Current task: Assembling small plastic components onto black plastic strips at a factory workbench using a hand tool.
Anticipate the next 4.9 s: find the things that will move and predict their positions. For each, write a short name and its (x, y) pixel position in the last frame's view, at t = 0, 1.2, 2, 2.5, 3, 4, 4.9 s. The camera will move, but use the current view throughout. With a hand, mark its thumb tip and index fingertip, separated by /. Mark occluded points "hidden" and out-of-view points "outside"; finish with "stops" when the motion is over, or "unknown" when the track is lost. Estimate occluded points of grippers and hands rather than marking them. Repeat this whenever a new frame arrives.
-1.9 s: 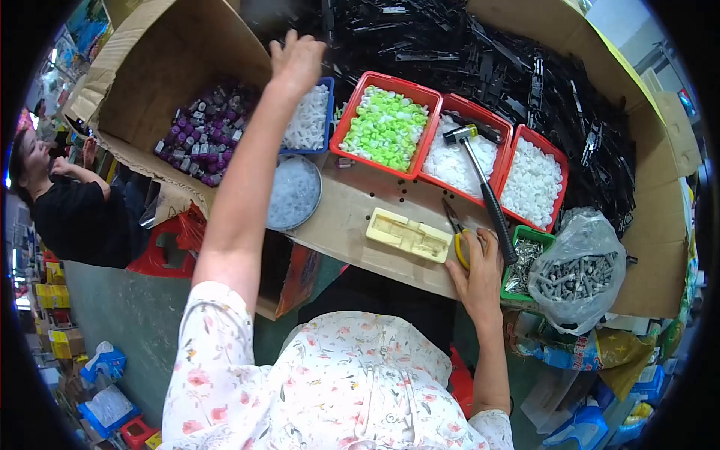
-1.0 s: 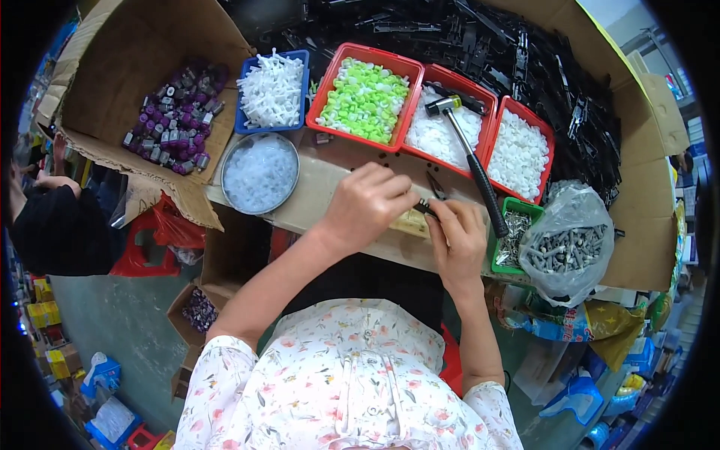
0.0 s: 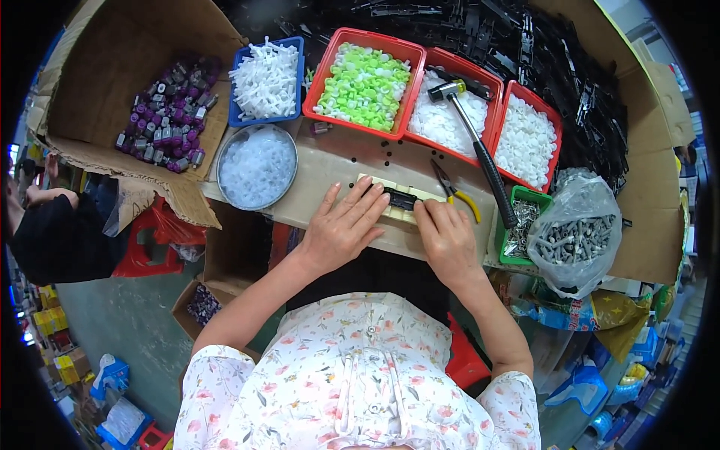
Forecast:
thin metal axle pin: hidden hidden hidden hidden hidden (543, 249) (420, 180)
left hand: (375, 229)/(384, 197) (358, 186)/(360, 174) (353, 199)/(355, 181) (367, 212)/(371, 194) (363, 128)/(364, 113) (364, 83)/(366, 78) (404, 172)/(404, 167)
right hand: (427, 225)/(420, 204) (369, 195)/(365, 175) (379, 201)/(380, 184) (386, 206)/(388, 189) (516, 237)/(517, 233) (537, 238)/(539, 237) (424, 189)/(427, 179)

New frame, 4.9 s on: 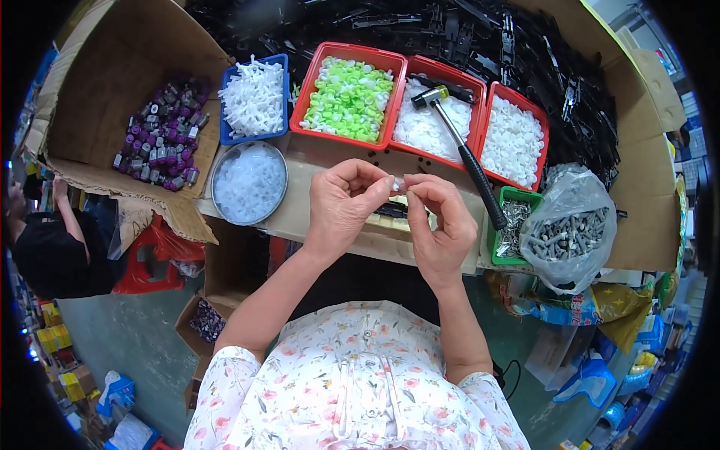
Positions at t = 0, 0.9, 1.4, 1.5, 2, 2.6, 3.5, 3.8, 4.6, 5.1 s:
black plastic strip: (391, 209) (391, 209) (391, 209) (391, 209) (368, 202) stops
small white-green plastic gear: (396, 184) (397, 200) (383, 198) (378, 202) (375, 205) (375, 205) hidden hidden hidden (372, 205)
thin metal axle pin: (405, 188) (400, 202) (385, 200) hidden hidden hidden hidden hidden hidden hidden
left hand: (389, 181)/(390, 176) (390, 210)/(391, 191) (382, 229)/(381, 195) (373, 226)/(370, 194) (372, 236)/(375, 213) (373, 233)/(377, 211) (370, 225)/(373, 201) (372, 226)/(377, 205) (372, 225)/(373, 203) (374, 225)/(374, 211)
right hand: (410, 196)/(411, 187) (404, 205)/(405, 197) (391, 213)/(394, 203) (391, 212)/(392, 203) stops

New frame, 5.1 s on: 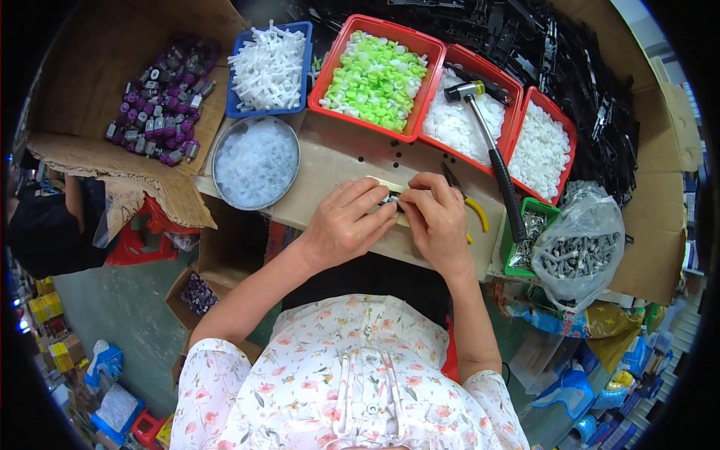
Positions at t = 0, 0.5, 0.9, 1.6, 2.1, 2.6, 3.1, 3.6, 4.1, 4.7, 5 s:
black plastic strip: (396, 202) (400, 204) (399, 203) (424, 213) stops
small white plastic gear: hidden hidden hidden hidden hidden hidden (466, 137) (460, 191) (459, 194) (442, 205) (428, 212)
thin metal axle pin: hidden hidden hidden hidden hidden (537, 236) (530, 219) (468, 199) (461, 200) (445, 206) (431, 213)
left hand: (388, 220)/(391, 206) (386, 220)/(391, 207) (386, 219)/(392, 205) (422, 169)/(414, 161) (441, 120)/(441, 116) (434, 119)/(439, 121) (462, 143)/(464, 134) (452, 187)/(457, 175) (449, 194)/(455, 181) (431, 209)/(442, 194) (422, 222)/(428, 195)
right hand: (405, 206)/(408, 198) (405, 206)/(407, 198) (405, 206)/(408, 197) (527, 248)/(530, 242) (529, 245)/(530, 243) (538, 241)/(540, 238) (530, 224)/(534, 222) (467, 209)/(475, 207) (461, 211)/(466, 207) (448, 212)/(453, 203) (436, 216)/(438, 210)

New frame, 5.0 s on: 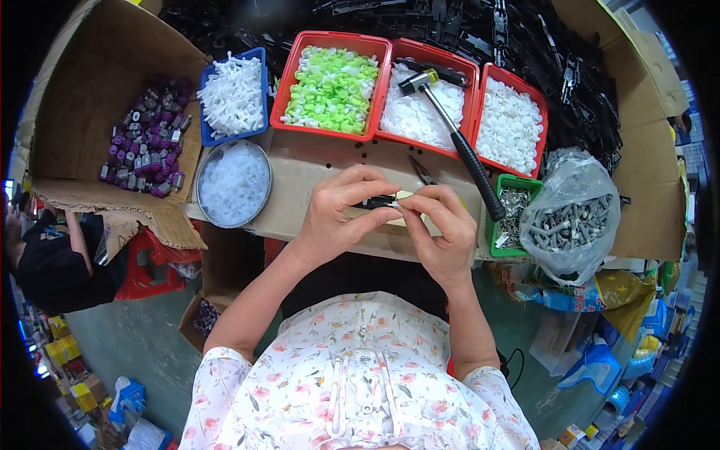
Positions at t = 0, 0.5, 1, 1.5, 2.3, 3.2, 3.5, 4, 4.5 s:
small white plastic gear: (397, 205) (372, 203) (370, 201) (367, 200) hidden hidden hidden hidden hidden
round white plastic gear: hidden hidden hidden hidden hidden hidden hidden (467, 191) (445, 202)
thin metal axle pin: hidden hidden hidden hidden hidden (502, 219) (516, 220) (486, 200) (450, 206)
left hand: (393, 216)/(394, 189) (364, 220)/(363, 195) (366, 227)/(370, 208) (360, 226)/(368, 209) (484, 158)/(493, 148) (497, 165)/(498, 155) (495, 156)/(495, 146) (461, 188)/(467, 185) (427, 201)/(439, 194)
right hand: (407, 208)/(406, 201) (383, 210)/(383, 202) (385, 212)/(383, 203) (389, 216)/(378, 197) (502, 232)/(507, 220) (505, 222)/(511, 222) (517, 225)/(521, 223) (492, 204)/(497, 203) (452, 209)/(463, 208)

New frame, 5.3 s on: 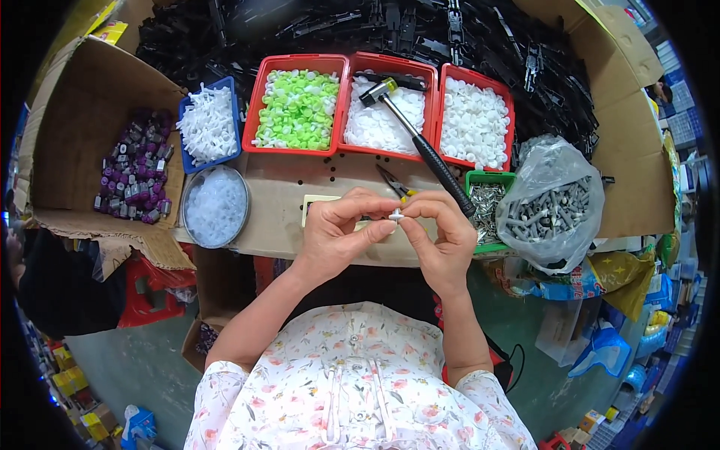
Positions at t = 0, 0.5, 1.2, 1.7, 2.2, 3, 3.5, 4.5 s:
black plastic strip: (363, 215) (363, 215) (363, 215) (352, 212) (350, 213) (351, 211) (343, 213) (351, 213)
round white plastic gear: (396, 216) (369, 223) (365, 225) (347, 212) (346, 214) (348, 214) stops
thin metal axle pin: (401, 217) (375, 224) (369, 227) hidden hidden hidden hidden hidden
left hand: (391, 229)/(397, 203) (372, 239)/(370, 211) (368, 245)/(366, 214) (347, 237)/(339, 204) (349, 245)/(348, 226) (350, 239)/(352, 222) (347, 237)/(350, 223) (264, 168)/(262, 152)
right hand: (399, 222)/(406, 213) (383, 228)/(387, 214) (372, 234)/(374, 222) (366, 218)/(363, 210) (363, 216)/(362, 212) (373, 224)/(358, 208) (364, 228)/(354, 212) (552, 221)/(554, 209)

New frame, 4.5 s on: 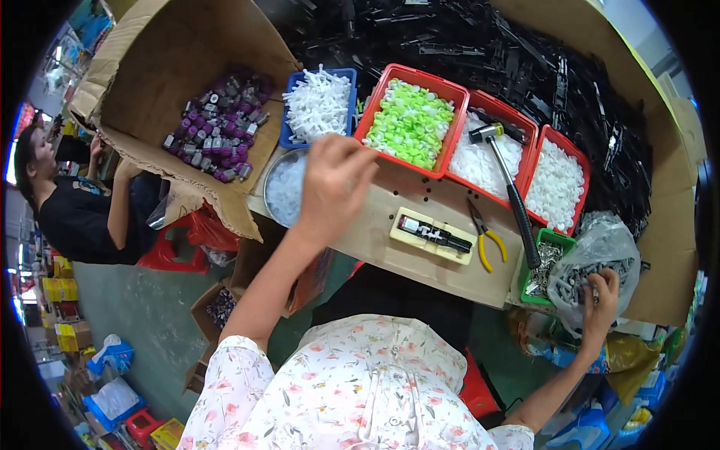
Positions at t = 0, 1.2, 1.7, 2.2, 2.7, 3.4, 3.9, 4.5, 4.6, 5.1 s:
gray plastic shaft: hidden hidden hidden (555, 268) (448, 245) (442, 249) (448, 250) (441, 252) (450, 245) (454, 241)
small white plastic stick: hidden (313, 114) (289, 182) (306, 178) (415, 226) (420, 239) (430, 242) (425, 245) (432, 236) (439, 234)
left hand: (368, 167)/(372, 152) (313, 120)/(313, 120) (288, 186)/(292, 176) (302, 183)/(307, 173) (403, 232)/(406, 221) (411, 241)/(416, 231) (421, 243)/(425, 233) (422, 253)/(437, 233) (419, 241)/(431, 223) (422, 252)/(432, 238)
right hand: (591, 289)/(596, 279) (588, 284)/(593, 278) (573, 272)/(577, 265) (556, 274)/(563, 264) (449, 251)/(454, 241) (443, 256)/(449, 246) (442, 266)/(450, 242) (448, 273)/(454, 251) (454, 268)/(460, 246) (462, 259)/(469, 240)

